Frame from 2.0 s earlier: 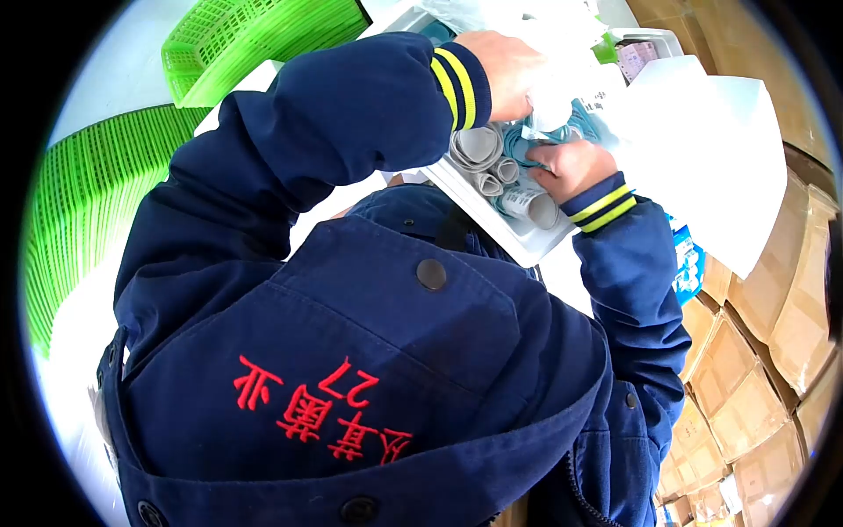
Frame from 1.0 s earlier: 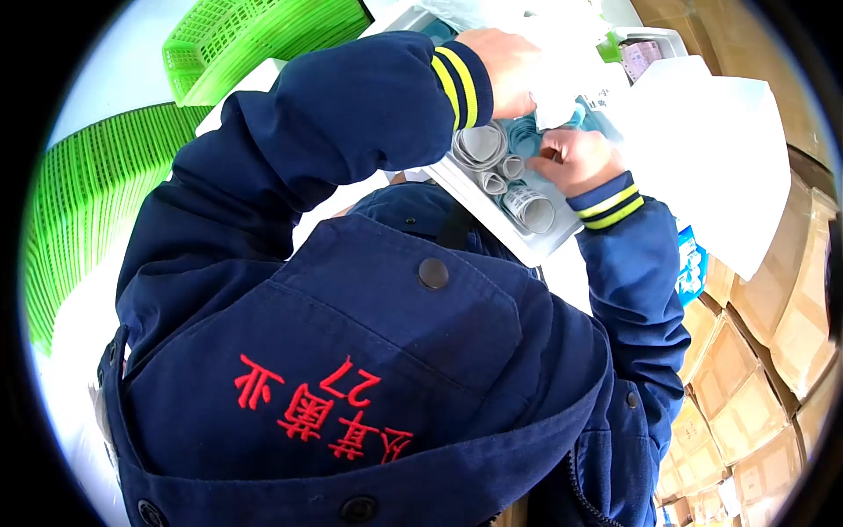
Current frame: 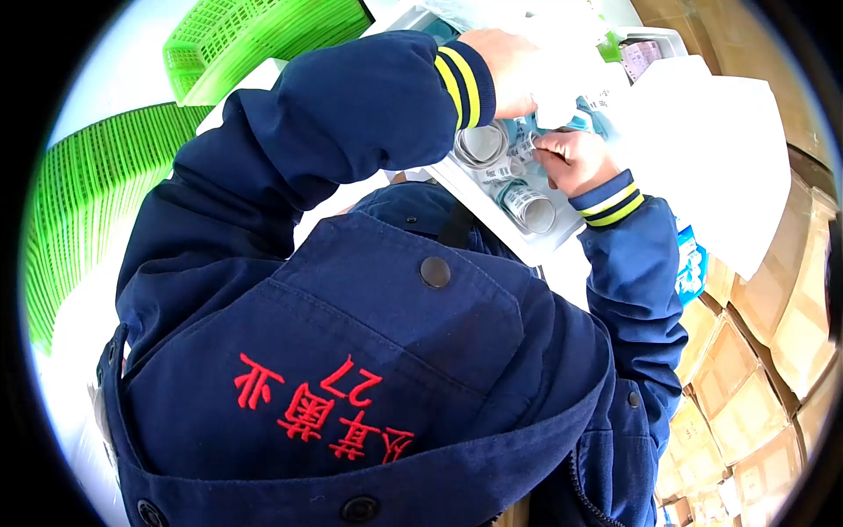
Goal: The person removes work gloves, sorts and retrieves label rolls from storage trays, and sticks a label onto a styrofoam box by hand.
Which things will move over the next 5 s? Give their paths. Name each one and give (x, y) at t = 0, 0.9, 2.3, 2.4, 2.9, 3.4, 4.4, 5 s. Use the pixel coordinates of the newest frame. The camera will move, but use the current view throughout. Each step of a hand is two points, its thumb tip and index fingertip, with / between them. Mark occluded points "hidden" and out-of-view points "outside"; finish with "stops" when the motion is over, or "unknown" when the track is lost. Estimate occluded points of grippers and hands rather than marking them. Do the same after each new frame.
white label roll with blue backing: (524, 137) (531, 139) (533, 140) (533, 140) (533, 140) (530, 142) (647, 139) (717, 141)
translucent white plastic bag: (558, 72) (558, 73) (559, 74) (559, 74) (559, 74) (560, 73) (556, 100) (587, 163)
left hand: (527, 93)/(541, 68) (525, 93)/(544, 69) (530, 94)/(545, 70) (532, 95)/(545, 70) (526, 92)/(545, 68) (527, 90)/(543, 68) (526, 171)/(569, 147) (687, 169)/(695, 140)

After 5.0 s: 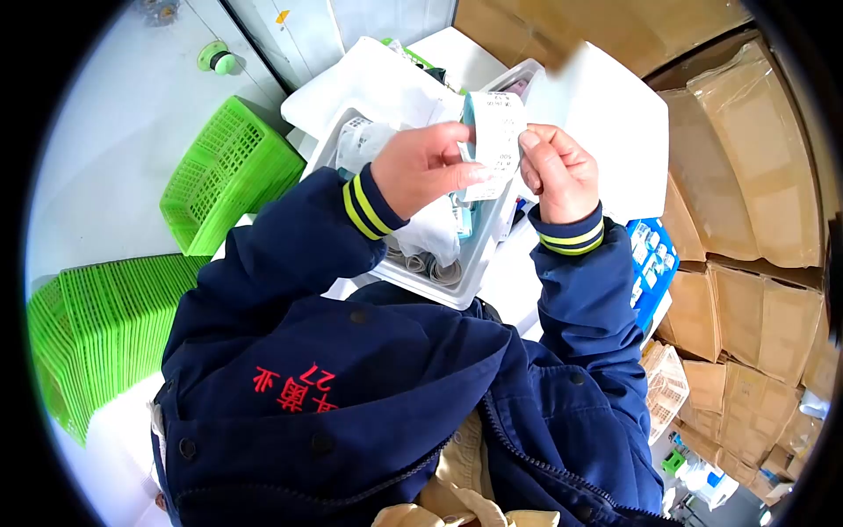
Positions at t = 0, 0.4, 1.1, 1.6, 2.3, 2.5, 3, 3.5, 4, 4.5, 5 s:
white label roll with blue backing: (491, 138) (467, 128) (456, 149) (412, 219) (490, 161) (493, 155) (501, 151) (497, 164) (507, 172) (497, 203) (501, 200)
left hand: (479, 174)/(484, 151) (459, 135)/(462, 151) (419, 140)/(419, 164) (382, 200)/(377, 226) (462, 151)/(460, 171) (470, 152)/(468, 167) (477, 151)/(474, 172) (466, 145)/(462, 175) (471, 165)/(460, 189) (468, 184)/(472, 202) (489, 213)/(487, 207)
right hand: (528, 138)/(514, 139) (496, 178)/(502, 162) (521, 192)/(522, 184) (525, 199)/(522, 192) (484, 261)/(463, 249) (542, 175)/(535, 167) (502, 175)/(521, 160) (491, 191)/(519, 163) (505, 185)/(518, 158) (516, 173)/(566, 142) (505, 187)/(505, 165)

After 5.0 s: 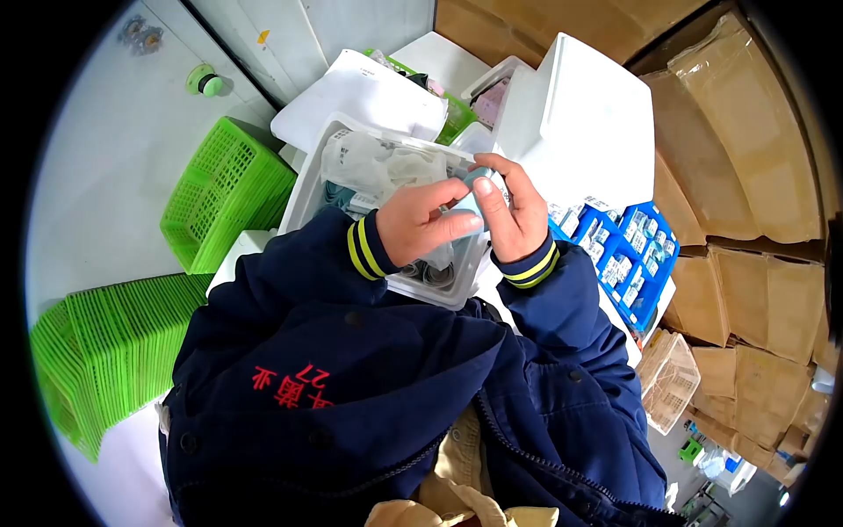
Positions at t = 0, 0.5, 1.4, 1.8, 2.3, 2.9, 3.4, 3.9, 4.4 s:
white label roll with blue backing: (479, 198) (490, 207) (508, 203) (513, 235) (508, 289) (601, 282) (615, 288) (616, 298) (614, 291)
scrap of blue backing paper: hidden hidden hidden hidden hidden (560, 315) (602, 316) hidden hidden
left hand: (468, 212)/(467, 206) (477, 221)/(480, 214) (484, 239)/(482, 232) (446, 273)/(461, 271) (520, 251)/(523, 261) (568, 292)/(572, 290) (625, 300)/(621, 287) (614, 302)/(616, 298) (621, 291)/(626, 285)
right hand: (481, 185)/(481, 163) (515, 210)/(507, 219) (511, 211)/(508, 201) (529, 248)/(521, 236) (529, 315)/(520, 303) (620, 296)/(611, 291) (627, 303)/(624, 295) (635, 309)/(643, 296) (626, 305)/(629, 300)

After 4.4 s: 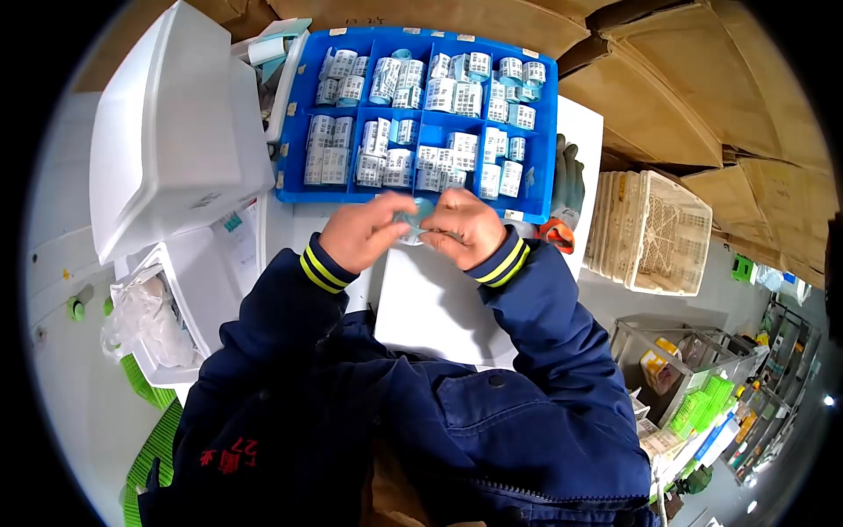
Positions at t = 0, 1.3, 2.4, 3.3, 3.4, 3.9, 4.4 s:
white label roll with blue backing: (416, 219) hidden (435, 133) stops
left hand: (399, 228)/(407, 210) (382, 203)/(383, 194) (384, 203)/(384, 192) (407, 213)/(416, 219) (403, 212)/(414, 219) (377, 207)/(381, 198) (387, 235)/(409, 226)
right hand: (433, 237)/(431, 228) (437, 132)/(438, 130) (514, 195)/(515, 196) (403, 250)/(403, 232) (401, 251)/(402, 224) (395, 254)/(387, 250) (387, 262)/(381, 259)

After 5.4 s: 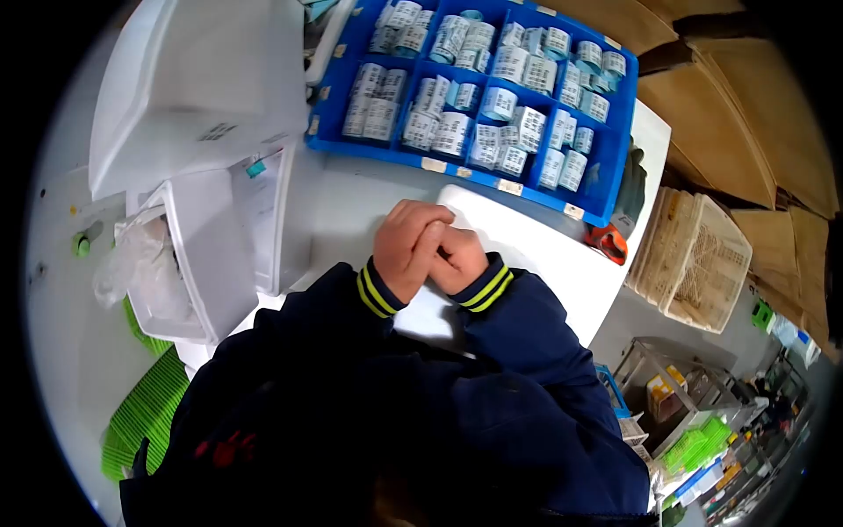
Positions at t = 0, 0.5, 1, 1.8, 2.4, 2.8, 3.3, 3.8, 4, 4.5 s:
scrap of blue backing paper: hidden hidden hidden (445, 221) (426, 218) (430, 217) (436, 216) (439, 218) hidden hidden
left hand: (435, 225)/(445, 216) (452, 239)/(468, 216) (442, 227)/(469, 212) (433, 217)/(431, 209) (433, 221)/(431, 208) (425, 217)/(428, 206) (425, 217)/(432, 201) (428, 214)/(449, 207) (429, 215)/(453, 210) (426, 208)/(444, 193)
right hand: (418, 247)/(418, 245) (427, 241)/(425, 236) (429, 236)/(437, 235) (437, 230)/(439, 223) (431, 229)/(435, 225) (425, 231)/(437, 223) (430, 224)/(441, 217) (437, 224)/(441, 222) (440, 231)/(442, 230) (431, 221)/(425, 205)

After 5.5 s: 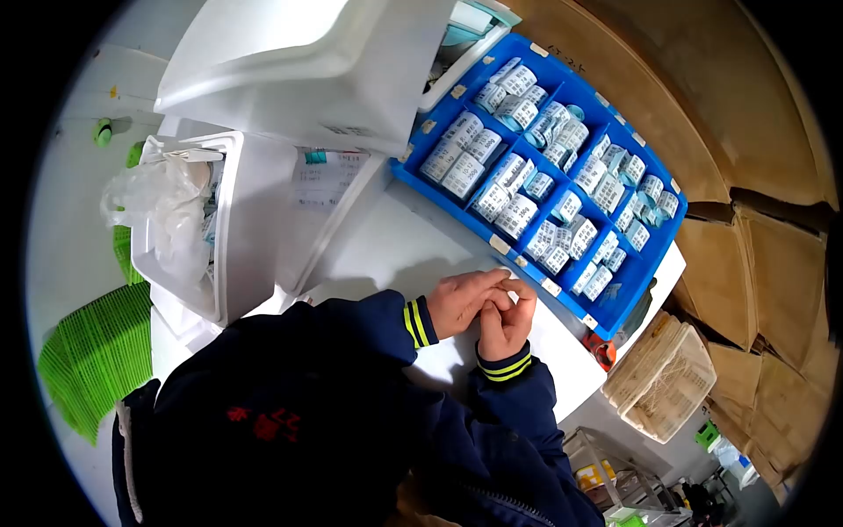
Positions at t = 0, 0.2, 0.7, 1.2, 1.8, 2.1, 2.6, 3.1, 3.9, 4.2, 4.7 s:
left hand: (488, 292)/(503, 270) (486, 289)/(501, 267) (483, 296)/(503, 280) (481, 293)/(503, 278) (483, 297)/(503, 279) (481, 295)/(502, 280) (484, 295)/(504, 282) (468, 277)/(483, 260) (425, 248)/(442, 239) stops
right hand: (489, 304)/(502, 282) (495, 295)/(496, 283) (520, 129)/(530, 111) (534, 105)/(540, 92) (530, 94)/(535, 81) (526, 86)/(529, 73) (531, 134)/(541, 111) (469, 288)/(472, 273) (429, 279)/(435, 261) stops

